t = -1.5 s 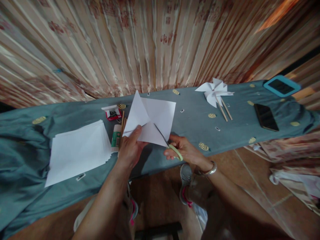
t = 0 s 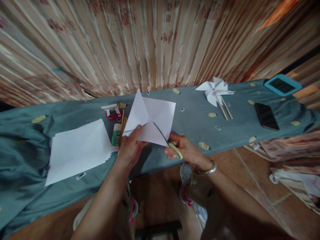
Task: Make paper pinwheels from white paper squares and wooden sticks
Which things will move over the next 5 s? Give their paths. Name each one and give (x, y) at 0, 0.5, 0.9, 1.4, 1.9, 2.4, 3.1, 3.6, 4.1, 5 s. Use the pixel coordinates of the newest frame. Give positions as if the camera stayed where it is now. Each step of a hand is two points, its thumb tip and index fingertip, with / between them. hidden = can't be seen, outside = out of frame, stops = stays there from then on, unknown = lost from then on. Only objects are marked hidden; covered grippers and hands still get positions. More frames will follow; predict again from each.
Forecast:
white paper square with diagonal cuts: (150, 120) (151, 122) (146, 124) (154, 133) (150, 131) stops
green-handled scissors: (168, 143) (167, 145) (191, 135) (194, 125) stops
green and white glue stick: (115, 137) (115, 137) (115, 137) (115, 137) (115, 137) (115, 137) (115, 137) (115, 138) (114, 139) (125, 147)
white glue stick cap: (118, 127) (118, 127) (118, 127) (118, 127) (118, 127) (118, 127) (118, 127) (118, 127) (117, 127) (108, 142)
left hand: (142, 125)/(143, 122) (141, 125)/(143, 120) (136, 127)/(137, 121) (153, 135)/(151, 130) unknown
right hand: (161, 154)/(159, 146) (162, 158)/(160, 147) (185, 142)/(189, 130) (196, 129)/(198, 126) (170, 135)/(170, 123) (162, 137)/(164, 124) (159, 141)/(157, 131) (153, 136)/(149, 128) (136, 137)/(132, 128) (131, 161)/(128, 152)

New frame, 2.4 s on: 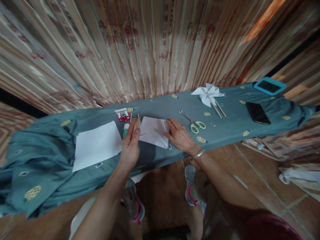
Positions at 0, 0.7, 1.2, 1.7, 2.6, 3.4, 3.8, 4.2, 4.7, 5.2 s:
green and white glue stick: (125, 133) (125, 133) (125, 134) (124, 135) (134, 139) (160, 144) (166, 141) (170, 136) (157, 136) (156, 137)
white glue stick cap: (126, 126) (126, 126) (126, 126) (127, 127) (121, 136) (145, 148) (147, 146) (156, 145) (146, 141) (145, 140)
left hand: (140, 128)/(139, 120) (161, 151)/(163, 139) (136, 134)/(136, 125) (125, 140)/(123, 131) (138, 140)/(133, 130) (148, 149)/(148, 142) (151, 144)/(152, 139) (161, 145)/(159, 138) (151, 133)/(152, 131) (148, 133)/(150, 129)
right hand: (164, 133)/(165, 122) (162, 136)/(160, 129) (156, 132)/(152, 126) (143, 132)/(139, 126) (140, 146)/(137, 142) (167, 139)/(164, 139) (173, 137)/(168, 136) (176, 132)/(174, 135) (165, 135)/(161, 139) (163, 137)/(161, 143)

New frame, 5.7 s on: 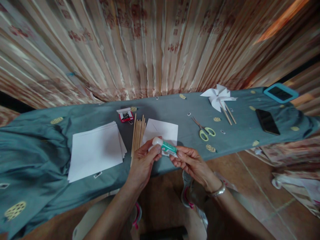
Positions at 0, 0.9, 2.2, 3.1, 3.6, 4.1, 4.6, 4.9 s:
green and white glue stick: (167, 147) (167, 146) (174, 139) (175, 143) (173, 147) (171, 143) stops
left hand: (162, 145)/(162, 139) (161, 144)/(161, 139) (170, 132)/(168, 129) (174, 138)/(173, 133) (174, 142)/(173, 138) (167, 137)/(166, 132) stops
right hand: (177, 153)/(172, 152) (174, 157)/(172, 146) (181, 147)/(178, 144) (179, 150)/(178, 144) (180, 147)/(177, 153) (180, 147)/(173, 146) (177, 148)/(172, 148) (178, 147)/(173, 150)

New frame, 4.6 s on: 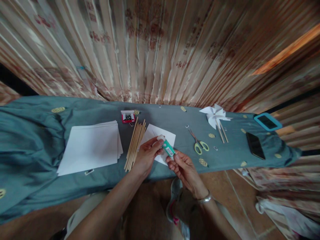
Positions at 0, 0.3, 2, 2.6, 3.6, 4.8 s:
green and white glue stick: (168, 148) (168, 149) hidden (165, 137) (162, 138) (161, 137)
left hand: (167, 140)/(165, 137) (167, 141)/(166, 138) (167, 166)/(172, 160) (167, 165)/(172, 160) (168, 165)/(172, 160) (166, 160)/(170, 156)

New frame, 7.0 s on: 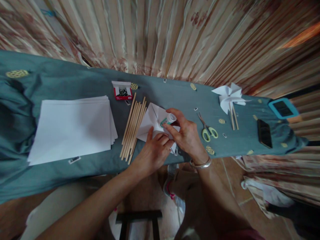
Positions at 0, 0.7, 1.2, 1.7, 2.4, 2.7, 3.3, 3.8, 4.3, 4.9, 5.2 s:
green and white glue stick: (166, 121) (165, 123) (166, 121) (166, 121) (167, 124) (167, 122) (188, 112) (195, 116) (185, 122) (180, 129) (168, 132)
white glue stick cap: hidden hidden hidden hidden hidden hidden hidden (157, 123) (165, 123) (164, 126) (157, 123)
left hand: (169, 148)/(174, 143) (169, 148)/(175, 142) (168, 148)/(174, 143) (169, 147)/(173, 143) (168, 147)/(174, 143) (169, 147)/(174, 143) (174, 148)/(177, 140) (157, 122)/(159, 115) (170, 129)/(165, 116) (167, 130)/(162, 118) (160, 125)/(154, 114)
right hand: (164, 125)/(165, 111) (166, 127)/(161, 115) (167, 126)/(165, 112) (166, 125)/(165, 112) (166, 128)/(164, 116) (165, 126)/(167, 115) (194, 109)/(190, 112) (200, 116)/(195, 117) (195, 126)/(189, 121) (187, 132)/(184, 125) (174, 137)/(171, 131)

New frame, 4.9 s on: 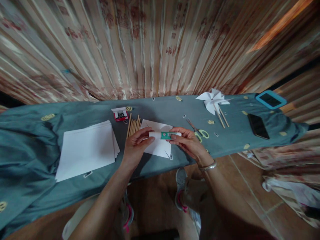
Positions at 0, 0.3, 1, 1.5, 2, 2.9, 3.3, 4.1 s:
green and white glue stick: (166, 135) (157, 140) (125, 146) (119, 146) stops
white glue stick cap: (154, 135) (148, 134) (120, 134) (120, 133) (124, 134) stops
left hand: (156, 138)/(152, 130) (150, 135)/(145, 128) (127, 137)/(123, 131) (121, 137)/(118, 131) (158, 158)/(159, 148) (157, 151)/(157, 150) (156, 150)/(158, 149) (156, 154)/(159, 147)
right hand: (172, 137)/(170, 132) (162, 142)/(160, 138) (161, 133)/(160, 132) (167, 143)/(165, 142) (171, 147)/(164, 143) (169, 146)/(164, 144) (161, 147)/(159, 146) (160, 143)/(159, 146)

